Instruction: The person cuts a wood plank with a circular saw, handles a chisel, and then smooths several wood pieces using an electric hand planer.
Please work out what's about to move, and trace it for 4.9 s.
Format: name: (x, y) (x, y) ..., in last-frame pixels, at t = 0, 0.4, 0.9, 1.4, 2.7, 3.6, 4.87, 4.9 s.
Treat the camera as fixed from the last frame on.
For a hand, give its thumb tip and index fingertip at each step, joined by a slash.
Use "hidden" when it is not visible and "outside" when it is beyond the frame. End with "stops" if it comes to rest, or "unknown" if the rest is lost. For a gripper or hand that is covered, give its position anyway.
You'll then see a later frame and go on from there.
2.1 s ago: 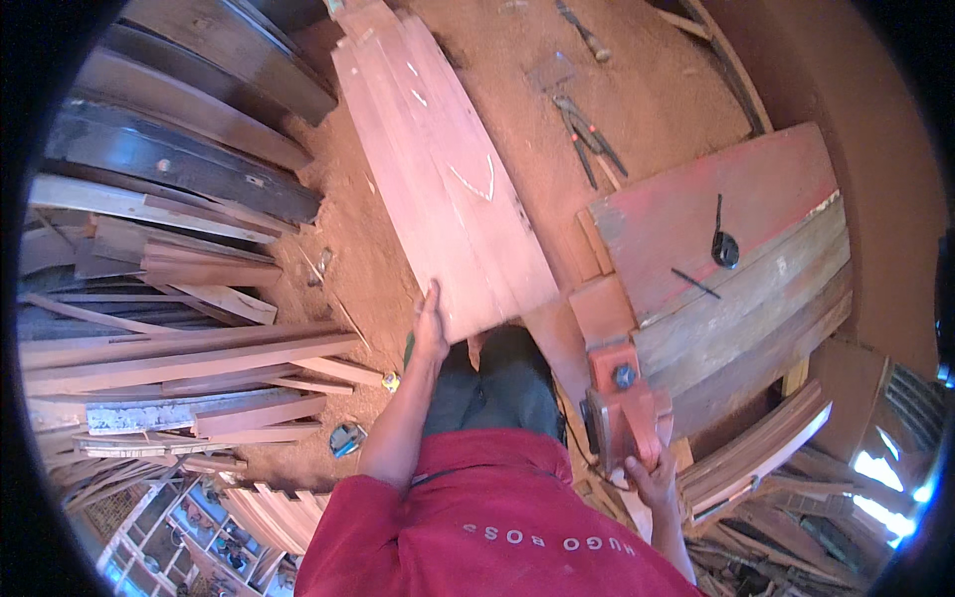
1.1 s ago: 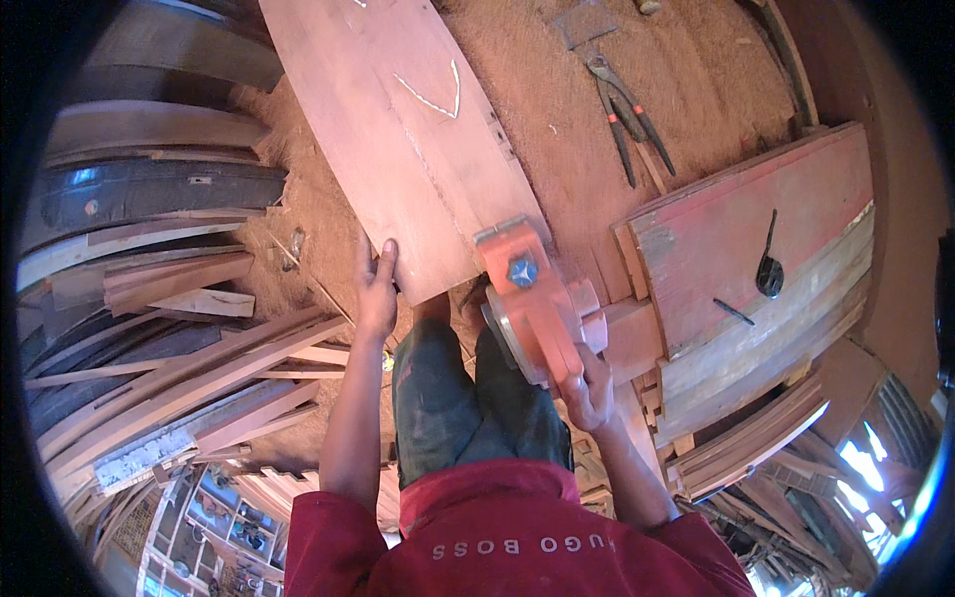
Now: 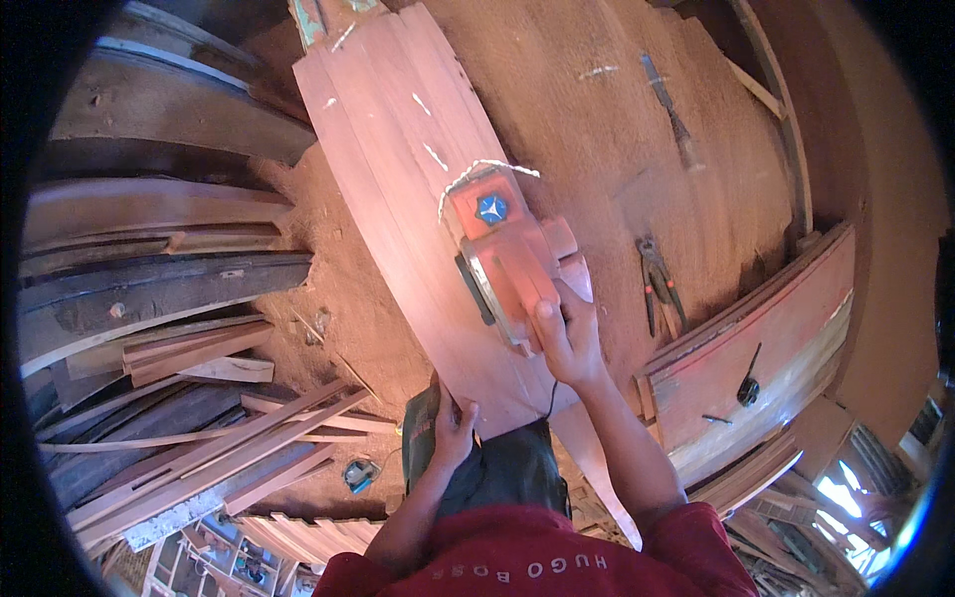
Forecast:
orange electric hand planer: (512, 257) (424, 102) (402, 50) (573, 440) (358, 43) (586, 416) (423, 59) (426, 82)
wide glued wooden panel: (433, 239) (438, 235) (453, 248) (466, 285) (442, 233) (452, 271) (450, 247) (453, 250)
left hand: (476, 403)/(444, 373) (479, 408)/(444, 377) (470, 403)/(443, 373) (451, 390)/(439, 367) (465, 405)/(446, 374) (448, 387)/(433, 365) (454, 399)/(444, 371) (444, 397)/(447, 370)
right hand: (537, 304)/(529, 277) (442, 87)/(452, 116) outside (590, 492)/(580, 469) outside (599, 464)/(588, 449) outside outside/(400, 2)

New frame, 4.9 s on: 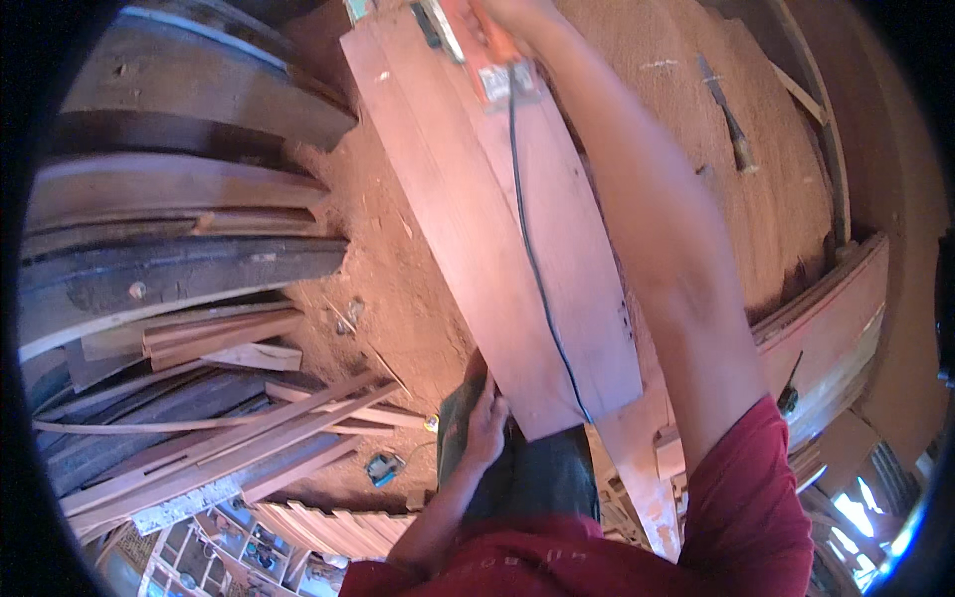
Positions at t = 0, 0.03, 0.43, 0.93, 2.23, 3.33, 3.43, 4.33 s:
orange electric hand planer: (480, 37) (485, 60) (566, 413) (553, 419) (448, 242) (709, 508) (718, 543) (645, 534)
wide glued wooden panel: (500, 239) (502, 244) (531, 303) (541, 299) (514, 214) (502, 235) (509, 239) (521, 263)
left hand: (500, 398)/(489, 368) (490, 395)/(492, 367) (455, 366)/(510, 371) (452, 365)/(509, 368) (466, 357)/(512, 357) (519, 366)/(525, 353) (516, 357)/(530, 348) (496, 373)/(463, 343)
right hand: outside outside (589, 473)/(579, 450) (567, 480)/(564, 455) (449, 252)/(461, 267) (713, 550)/(710, 541) (720, 581)/(716, 574) (638, 557)/(651, 544)

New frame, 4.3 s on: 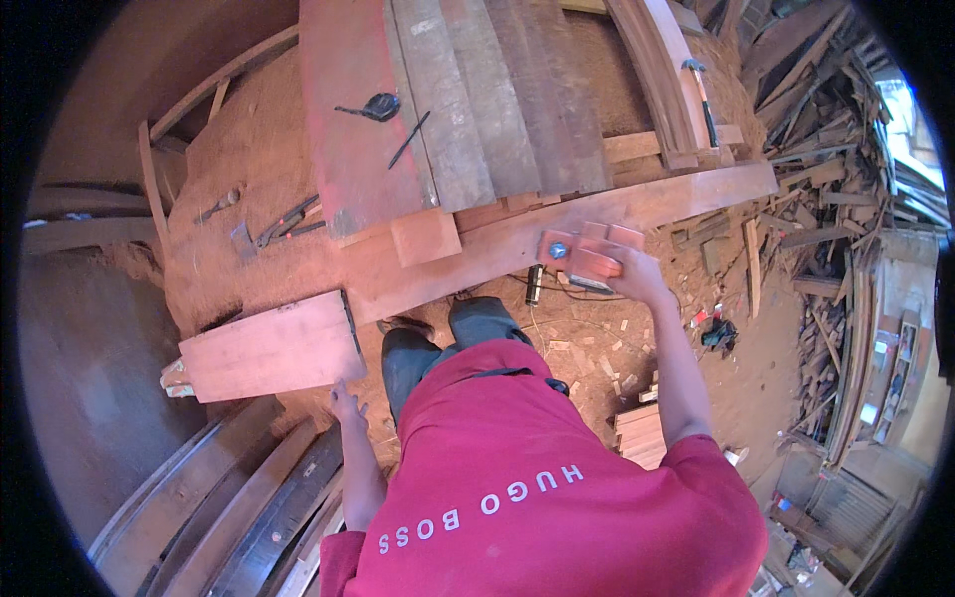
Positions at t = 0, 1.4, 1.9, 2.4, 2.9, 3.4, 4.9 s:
orange electric hand planer: (592, 257) (537, 239) (535, 240) (548, 239) (548, 239) (548, 239) hidden
wide glued wooden panel: (273, 349) (273, 349) (273, 349) (271, 353) (252, 346) (255, 252) (269, 122)
left hand: (340, 376)/(337, 384) (359, 408)/(363, 409) (343, 398)/(352, 398) (271, 396)/(283, 396) (240, 384)/(260, 380) (236, 303)/(258, 286) (402, 423)/(411, 420)
right hand: (613, 277)/(603, 254) (570, 244)/(559, 230) (568, 240)/(556, 219) (388, 317)/(400, 310) (344, 313)/(366, 321) (385, 212)/(406, 218) (332, 58)/(340, 37)

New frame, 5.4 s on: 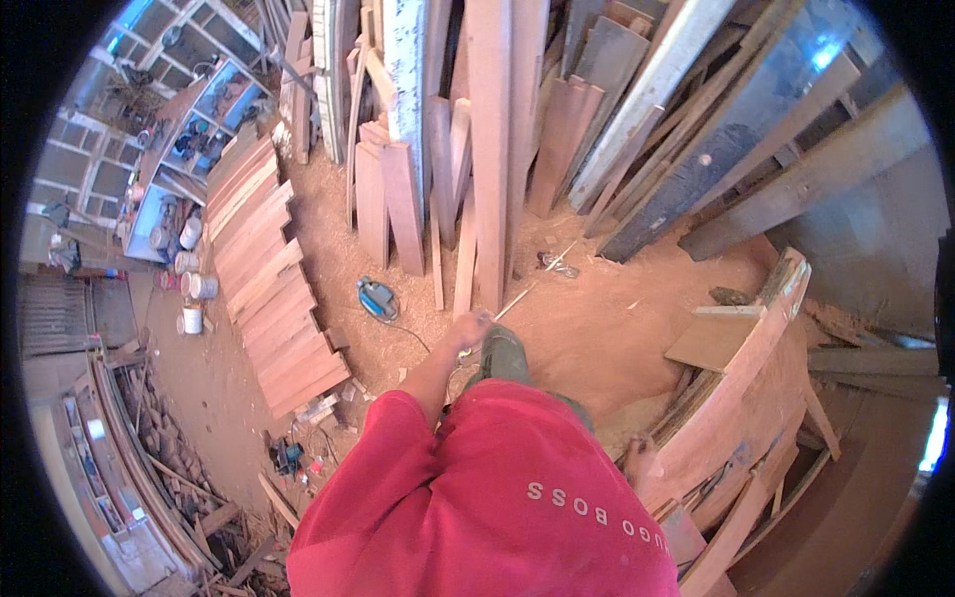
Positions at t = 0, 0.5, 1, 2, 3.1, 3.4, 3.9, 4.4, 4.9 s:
flat light wooden plank: (466, 254) (466, 254) (468, 248) (461, 277) (498, 310) (541, 334) (670, 444) outside outside
narrow thick wooden plank: (436, 257) (436, 257) (436, 257) (434, 256) (418, 268) (408, 303) (443, 360) (594, 327) (692, 372)
left hand: (493, 324)/(488, 320) (437, 352)/(431, 350) (464, 301)/(449, 294) (441, 287)/(424, 280) (420, 301)/(412, 294) (397, 332)/(403, 338) (384, 399)/(391, 395) (523, 411)/(527, 384) (662, 430)/(665, 411)
right hand: (636, 443)/(640, 439) (622, 401)/(623, 402) (508, 329)/(511, 329) (461, 314)/(471, 316) (514, 341)/(524, 343) (559, 405)/(567, 396) (619, 515)/(628, 501) outside/(615, 596) outside

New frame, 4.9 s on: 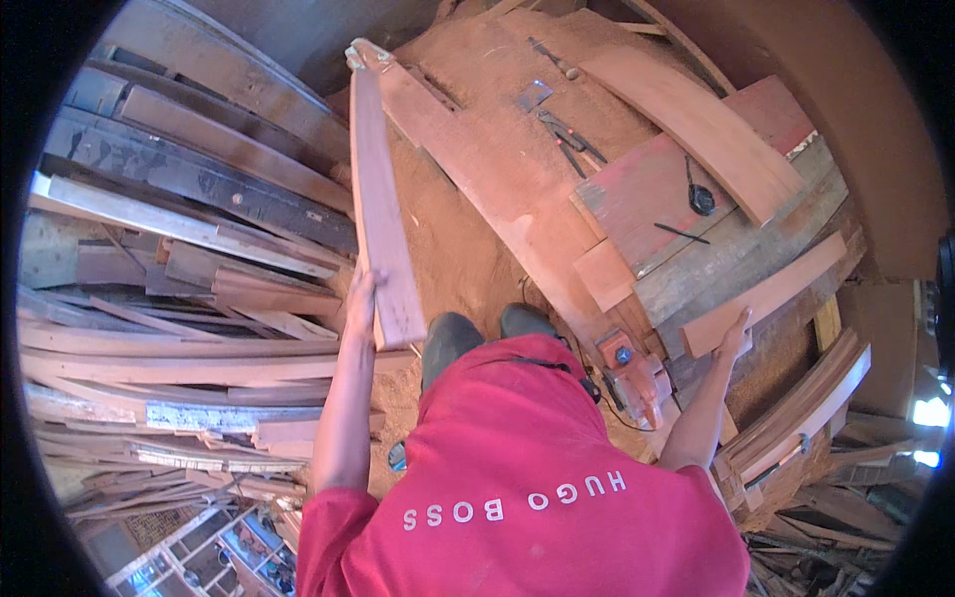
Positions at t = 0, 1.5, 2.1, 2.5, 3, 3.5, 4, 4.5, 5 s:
orange electric hand planer: (637, 381) (637, 381) (637, 381) (637, 381) (646, 386) (654, 381) (539, 231) (527, 241) (483, 181)
narrow thick wooden plank: (380, 209) (463, 145) (374, 95) (389, 89) (450, 141) (449, 151) (471, 172) (466, 170) (446, 141)
left hand: (380, 273)/(384, 258) (465, 143)/(475, 155) (331, 125)/(373, 103) (349, 122)/(377, 100) (421, 159)/(451, 157) (510, 216)/(466, 210) (422, 179)/(408, 179) (419, 125)/(419, 114) (412, 132)/(420, 118)
right hand: (750, 309)/(742, 312) (546, 239)/(551, 240) (361, 137)/(381, 106) (644, 384)/(664, 363) (647, 421)/(655, 411) (668, 407)/(673, 396) (567, 267)/(564, 287) (544, 273)/(548, 281) (499, 201)/(507, 221)

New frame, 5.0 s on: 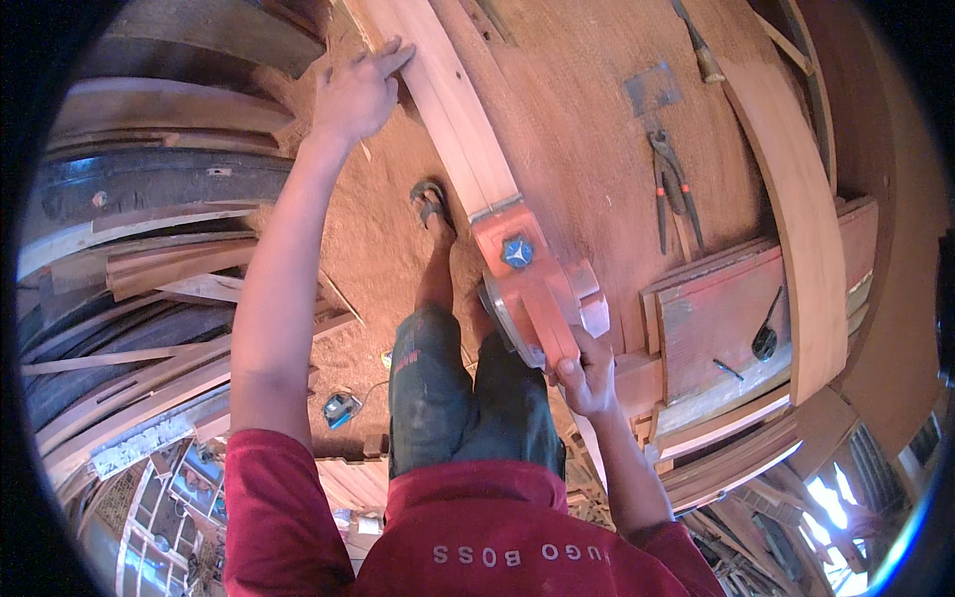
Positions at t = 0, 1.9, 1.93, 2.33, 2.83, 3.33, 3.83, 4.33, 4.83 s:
orange electric hand planer: (537, 288) (422, 96) (445, 132) (579, 391) (530, 287) (552, 389) (483, 247) outside outside
narrow thick wooden plank: (455, 119) (486, 233) (486, 233) (486, 233) (486, 233) (486, 233) (431, 105) outside (353, 4)
left hand: (385, 78)/(406, 48) (448, 291)/(456, 287) (448, 291)/(456, 286) (509, 370)/(516, 353) (533, 399)/(546, 381) (520, 398)/(525, 382) (538, 404)/(543, 382) (526, 326)/(502, 284) (523, 263)/(485, 219)
right hand: (564, 361)/(549, 343) (447, 110)/(452, 125) (479, 173)/(481, 170) (572, 432)/(565, 407) (536, 275)/(528, 259) (565, 420)/(561, 393) (532, 309)/(527, 291) (453, 114)/(455, 119) outside

